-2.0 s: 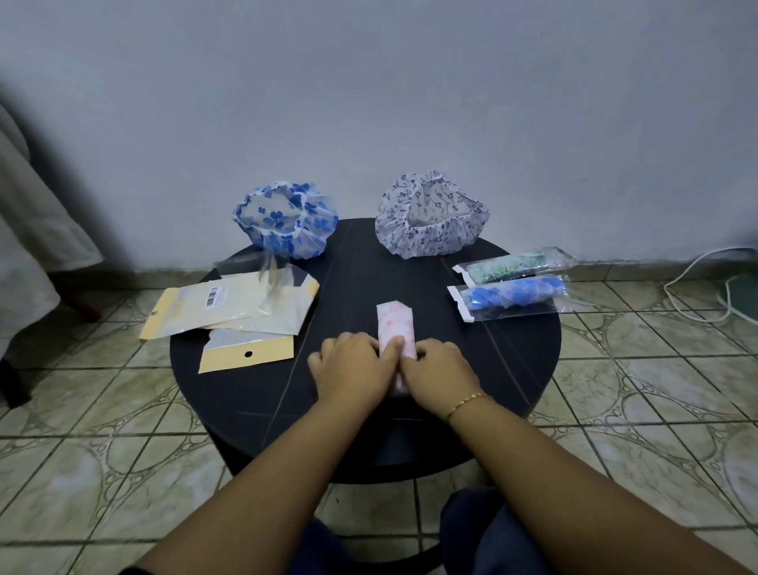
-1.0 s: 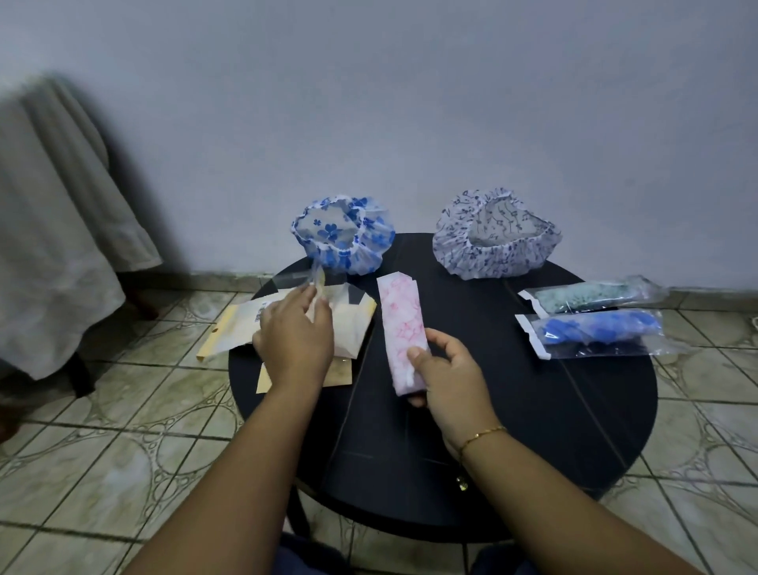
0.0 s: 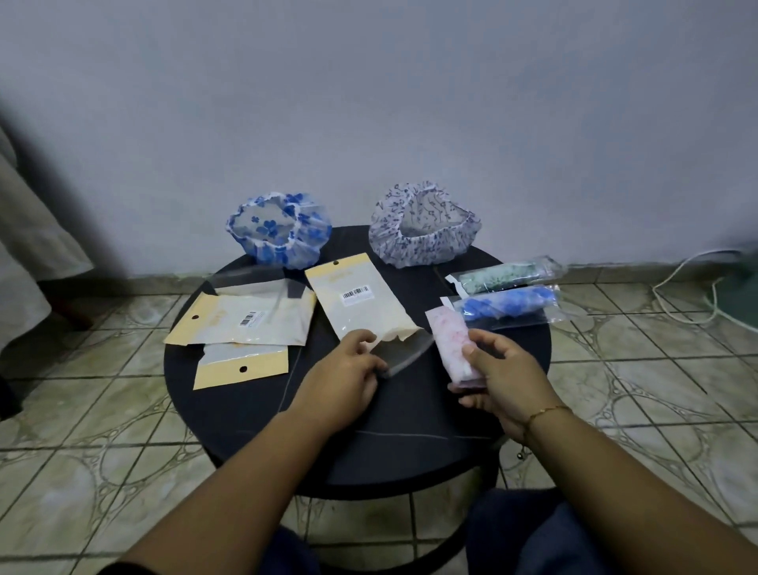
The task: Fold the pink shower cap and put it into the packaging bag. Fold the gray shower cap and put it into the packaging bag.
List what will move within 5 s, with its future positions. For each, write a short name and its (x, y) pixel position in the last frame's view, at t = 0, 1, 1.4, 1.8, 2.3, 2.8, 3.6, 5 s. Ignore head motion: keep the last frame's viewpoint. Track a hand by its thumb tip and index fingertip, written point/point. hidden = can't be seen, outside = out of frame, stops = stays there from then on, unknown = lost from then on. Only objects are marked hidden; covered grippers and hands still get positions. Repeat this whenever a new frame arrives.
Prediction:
pink shower cap: (454, 346) (408, 364) (404, 351) hidden hidden hidden hidden hidden
gray patterned shower cap: (423, 226) (423, 226) (423, 226) (423, 226) (423, 226) (423, 226) (420, 223) (416, 362)
packaging bag with yellow header: (361, 305) (387, 297) (389, 299) (387, 297) (392, 305) (409, 296) (460, 266) (496, 283)
left hand: (374, 372)/(385, 367) (381, 375)/(390, 326) (384, 375)/(396, 324) (387, 382)/(401, 336) (391, 382)/(404, 346) (416, 344)/(414, 322) (454, 307)/(453, 290) (358, 278)/(393, 308)
right hand: (461, 344)/(460, 331) (414, 359)/(414, 339) (408, 373)/(389, 335) (404, 338)/(417, 331) (417, 336)/(425, 293) (442, 330)/(443, 297) (470, 242)/(455, 233) (457, 305)/(436, 267)

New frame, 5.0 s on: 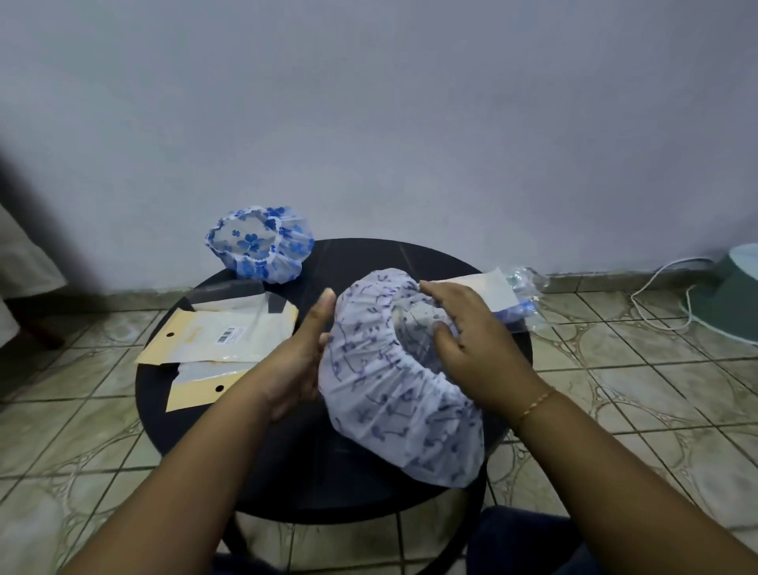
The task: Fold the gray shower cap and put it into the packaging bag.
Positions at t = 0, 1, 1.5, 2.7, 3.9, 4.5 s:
gray patterned shower cap: (397, 377) (385, 356) (395, 371) (407, 398) (395, 395) (401, 424)
left hand: (335, 293)/(373, 323) (285, 310)/(333, 346) (309, 335)/(343, 387) (336, 439)/(357, 373) (303, 389)/(279, 393) (337, 455)/(342, 381)
right hand: (436, 320)/(415, 282) (453, 336)/(442, 344) (476, 323)/(459, 341) (495, 321)/(472, 331) (489, 383)/(503, 362) (480, 356)/(483, 345)

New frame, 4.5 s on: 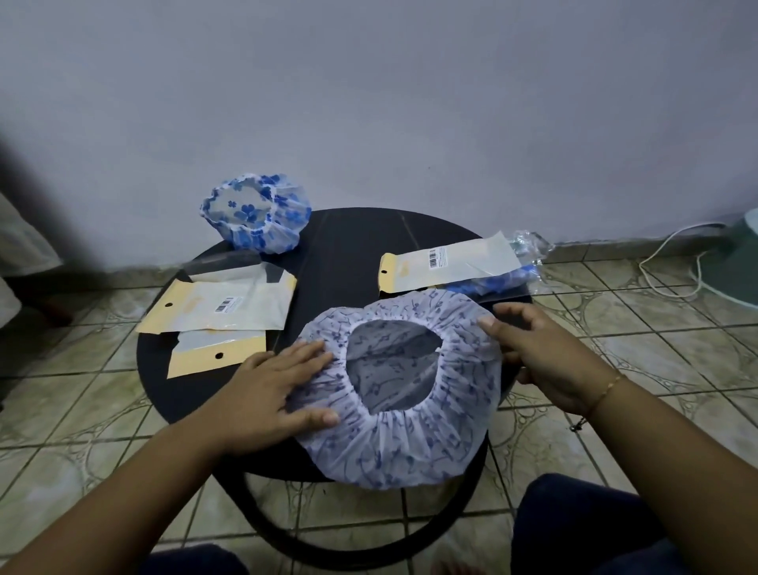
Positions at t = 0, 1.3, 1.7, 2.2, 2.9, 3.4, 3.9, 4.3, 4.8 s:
gray patterned shower cap: (399, 385) (403, 418) (395, 404) (393, 401) (395, 399) (383, 399) (382, 336) (378, 351) (388, 349)
left hand: (334, 414)/(340, 345) (354, 298)/(342, 335) (337, 298)/(328, 326) (351, 344)/(356, 338) (357, 399)/(352, 325) (251, 452)/(314, 399) (280, 346)/(273, 370) (291, 350)/(279, 365) (369, 339)/(377, 304)
right hand: (479, 318)/(483, 308) (465, 309)/(472, 335) (480, 301)/(488, 337) (486, 350)/(507, 397) (515, 347)/(512, 337) (497, 403)/(482, 377) (477, 326)/(478, 344) (468, 329)/(482, 345) (411, 326)/(408, 286)

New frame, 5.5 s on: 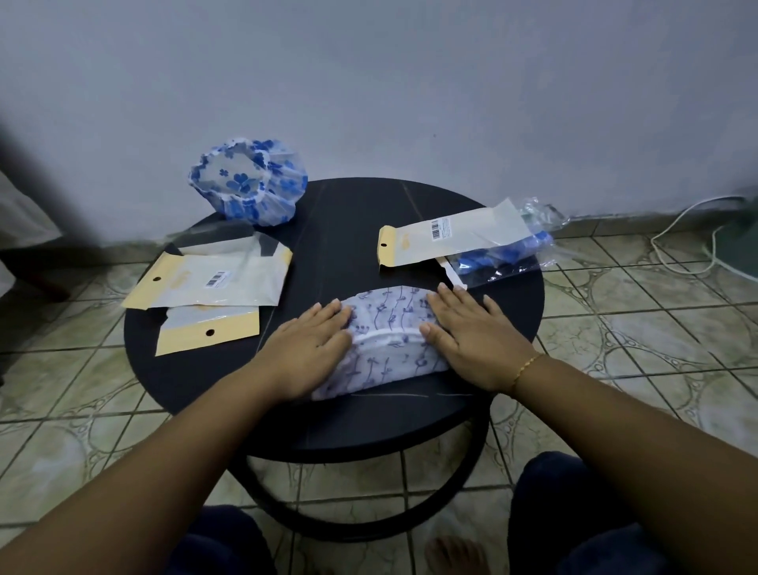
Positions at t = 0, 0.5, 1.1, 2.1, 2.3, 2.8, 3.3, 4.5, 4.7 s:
gray patterned shower cap: (386, 339) (317, 392) (345, 350) (332, 328) (333, 325) (327, 320) (332, 313) (334, 299) (334, 301)
left hand: (358, 327)/(351, 301) (305, 385)/(280, 363) (335, 388)/(324, 307) (359, 423)/(357, 400) (362, 415)/(359, 404) (367, 401)/(356, 394) (371, 367)/(359, 343) (343, 343)/(334, 340) (340, 338)/(332, 342)
right hand: (422, 321)/(425, 285) (342, 308)/(359, 288) (324, 292)/(330, 265) (395, 438)/(374, 404) (387, 446)/(369, 403) (373, 412)/(359, 365) (380, 352)/(376, 338) (381, 335)/(384, 320) (381, 334)/(380, 327)

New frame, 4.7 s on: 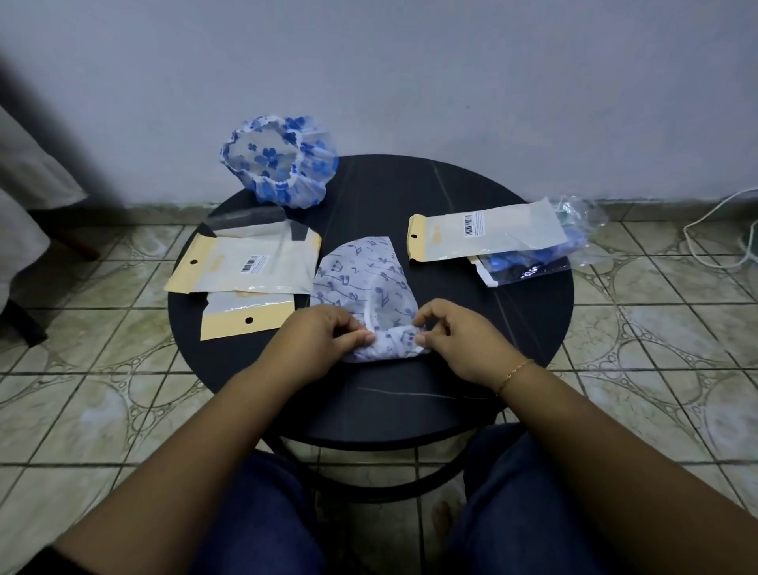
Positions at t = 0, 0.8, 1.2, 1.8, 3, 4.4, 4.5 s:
gray patterned shower cap: (368, 299) (374, 300) (379, 315) (385, 306) (395, 305) (376, 294) (377, 295)
left hand: (374, 336)/(365, 338) (365, 339)/(360, 335) (367, 337)/(355, 341) (378, 349)/(366, 324) (383, 308)/(371, 303) (399, 311)/(395, 260) (399, 313)/(394, 262)
right hand: (413, 333)/(412, 328) (415, 340)/(408, 320) (413, 328)/(422, 325) (414, 341)/(406, 316) (415, 305)/(409, 307) (384, 296)/(381, 261) (391, 306)/(389, 266)

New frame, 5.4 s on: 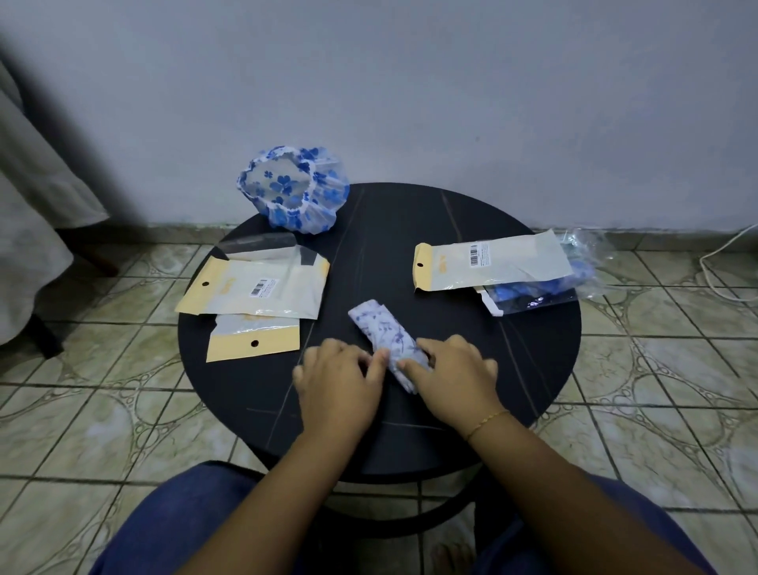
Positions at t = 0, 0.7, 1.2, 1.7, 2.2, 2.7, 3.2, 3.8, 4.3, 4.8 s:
gray patterned shower cap: (390, 343) (350, 302) (401, 308) (430, 352) (409, 367) (402, 370) hidden hidden hidden hidden
packaging bag with yellow header: (257, 287) (257, 287) (296, 290) (317, 297) (333, 297) (352, 304) (367, 309) (374, 308) (419, 237) (441, 218)
left hand: (387, 345)/(371, 356) (310, 291)/(265, 289) (348, 346)/(351, 341) (361, 356)/(360, 345) (368, 363)/(364, 328) (392, 378)/(386, 330) (406, 391)/(409, 340) (404, 389)/(417, 332) (404, 271)/(410, 229) (433, 238)/(434, 209)
right hand: (400, 349)/(414, 329) (366, 322)/(367, 306) (417, 322)/(417, 307) (450, 350)/(442, 334) (426, 362)/(418, 347) (406, 362)/(400, 343) (401, 347)/(402, 341) (424, 341)/(416, 329) (455, 209)/(475, 193) (500, 199)/(505, 179)

